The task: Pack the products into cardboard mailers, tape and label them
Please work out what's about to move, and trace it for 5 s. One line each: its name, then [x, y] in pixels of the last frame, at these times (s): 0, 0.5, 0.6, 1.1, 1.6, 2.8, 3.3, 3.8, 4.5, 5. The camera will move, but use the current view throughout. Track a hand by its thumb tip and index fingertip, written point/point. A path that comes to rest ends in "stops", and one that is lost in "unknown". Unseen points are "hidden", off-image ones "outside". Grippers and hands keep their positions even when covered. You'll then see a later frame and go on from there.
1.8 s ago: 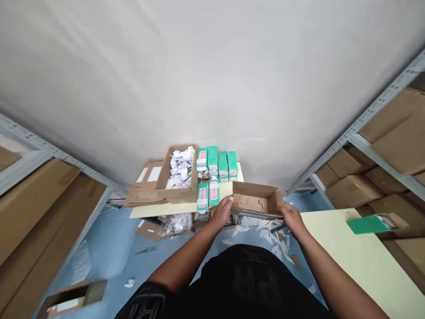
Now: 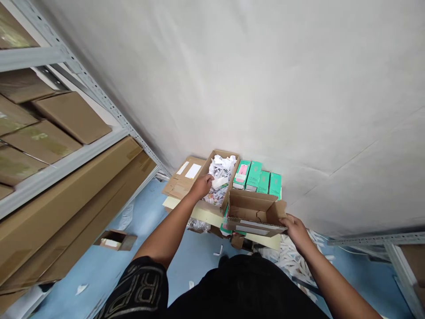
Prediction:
small brown cardboard mailer box: [255, 214] [248, 217] [247, 217] [251, 214] [254, 214] [256, 216] [292, 247] outside outside outside
white paper strip: [220, 183] [231, 197] [234, 202] hidden hidden hidden hidden hidden hidden hidden
handful of white paper scraps: hidden hidden hidden hidden [213, 195] [251, 216] [276, 237] outside outside outside
left hand: [210, 182]/[214, 181] [218, 192]/[222, 193] [222, 198]/[227, 196] [218, 197]/[220, 191] [217, 197]/[220, 191] [231, 201]/[232, 193] [268, 219]/[273, 215] outside outside outside
right hand: [282, 219]/[277, 220] [273, 223]/[270, 225] [273, 222]/[270, 225] [276, 221]/[272, 223] [280, 221]/[275, 221] [285, 229]/[281, 229] [324, 278]/[313, 276] unknown

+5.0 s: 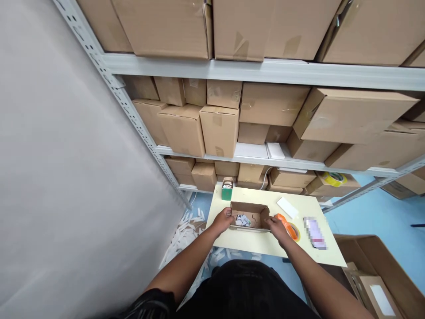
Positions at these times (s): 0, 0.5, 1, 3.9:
small brown cardboard mailer box: [249, 217] [251, 217] [251, 217] [237, 214]
green and pink product box: [227, 190] [227, 190] [227, 186] [238, 217]
left hand: [234, 219]/[235, 211] [229, 198]/[224, 196] [234, 186]/[226, 179] [219, 226]/[221, 226]

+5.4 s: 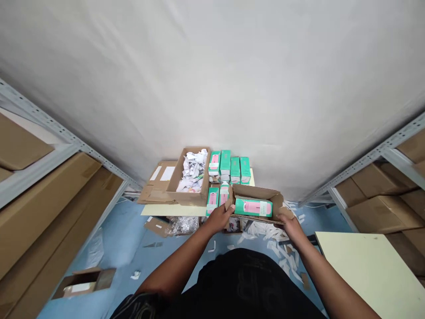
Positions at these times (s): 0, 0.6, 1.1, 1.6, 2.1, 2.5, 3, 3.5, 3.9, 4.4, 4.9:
small brown cardboard mailer box: [256, 205] [234, 196] [230, 195] [229, 196] [230, 196] [229, 194] [239, 200] [295, 228] [392, 292] [421, 315] [424, 302]
green and pink product box: [253, 207] [232, 197] [229, 196] [228, 197] [229, 198] [228, 195] [238, 202] [293, 230] [388, 294] [415, 314] [409, 301]
handful of white paper scraps: hidden hidden hidden [189, 184] [219, 189] [226, 185] [238, 191] [295, 217] [394, 280] outside [423, 301]
left hand: [234, 206]/[234, 208] [198, 187]/[197, 184] [196, 183]/[197, 181] [190, 177]/[190, 176] [214, 196]/[216, 186] [208, 190]/[209, 188] [219, 193]/[222, 191] [274, 214]/[276, 214] [369, 260]/[362, 257] [402, 275]/[396, 275] [398, 272]/[406, 271]
right hand: [277, 215]/[276, 214] [250, 200]/[250, 198] [247, 197]/[246, 197] [244, 197]/[244, 197] [243, 198]/[244, 198] [247, 200]/[247, 199] [258, 211]/[258, 209] [319, 247]/[313, 246] outside outside unknown

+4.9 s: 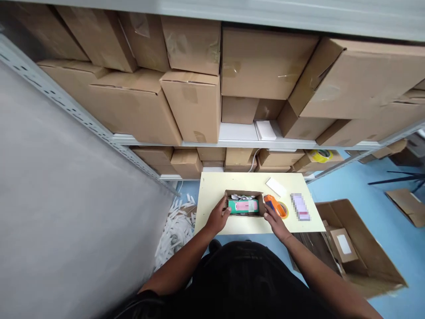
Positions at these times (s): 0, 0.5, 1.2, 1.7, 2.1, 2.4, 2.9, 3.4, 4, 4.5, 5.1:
orange and blue tape dispenser: [276, 207] [276, 207] [276, 207] [276, 207] [283, 203] [264, 199] [247, 201] stops
left hand: [230, 209]/[229, 197] [235, 209]/[234, 206] [234, 209]/[238, 200] [235, 209]/[239, 201] [234, 210]/[239, 203] [235, 210]/[239, 203] [232, 207]/[235, 203] [232, 194]/[231, 200] [224, 201]/[224, 202] [223, 203]/[223, 205] [233, 210]/[230, 194]

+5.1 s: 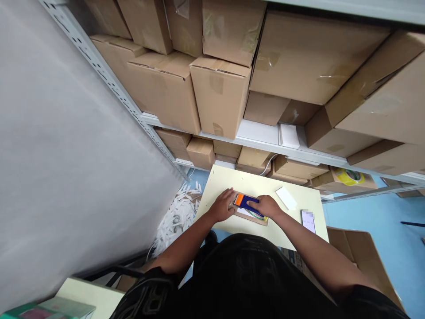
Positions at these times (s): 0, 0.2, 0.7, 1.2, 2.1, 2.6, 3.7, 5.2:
small brown cardboard mailer box: [248, 209] [248, 209] [247, 208] [247, 206] [247, 206] [247, 206] [246, 204] [248, 197]
orange and blue tape dispenser: [248, 205] [250, 205] [271, 210] [302, 223] [283, 223] [280, 235] [284, 217] [280, 215]
left hand: [235, 208]/[235, 192] [241, 216]/[239, 193] [240, 215]/[239, 193] [240, 214]/[238, 192] [240, 214]/[238, 192] [240, 213]/[239, 191] [234, 209]/[232, 200] [235, 203]/[237, 201]
right hand: [246, 202]/[256, 207] [247, 201]/[256, 207] [267, 206]/[277, 214] [298, 220]/[308, 229] [275, 212]/[278, 218] [280, 223]/[277, 230] [259, 218]/[262, 209] [275, 221]/[277, 216]

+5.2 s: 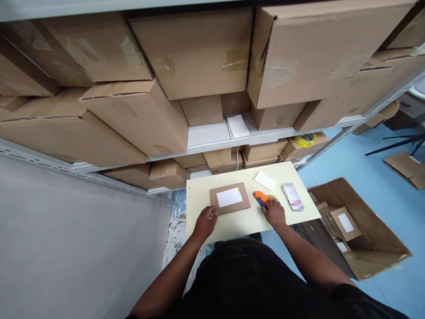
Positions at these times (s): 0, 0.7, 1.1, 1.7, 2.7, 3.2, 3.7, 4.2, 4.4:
orange and blue tape dispenser: [265, 201] [270, 207] [263, 219] [258, 231] [260, 239] [256, 239] [255, 234] [257, 211] [258, 229]
left hand: [216, 213]/[219, 209] [260, 196]/[258, 198] [254, 207]/[251, 210] [252, 214]/[247, 217] [250, 195]/[251, 191] [244, 186]/[246, 183] [216, 220]/[227, 199] [240, 224]/[231, 198] [241, 223]/[231, 198]
right hand: [263, 208]/[264, 202] [274, 216]/[273, 214] [267, 228]/[268, 227] [259, 230]/[266, 242] [262, 228]/[255, 234] [259, 228]/[252, 236] [258, 224]/[250, 231] [258, 201]/[253, 209] [260, 219]/[253, 228]

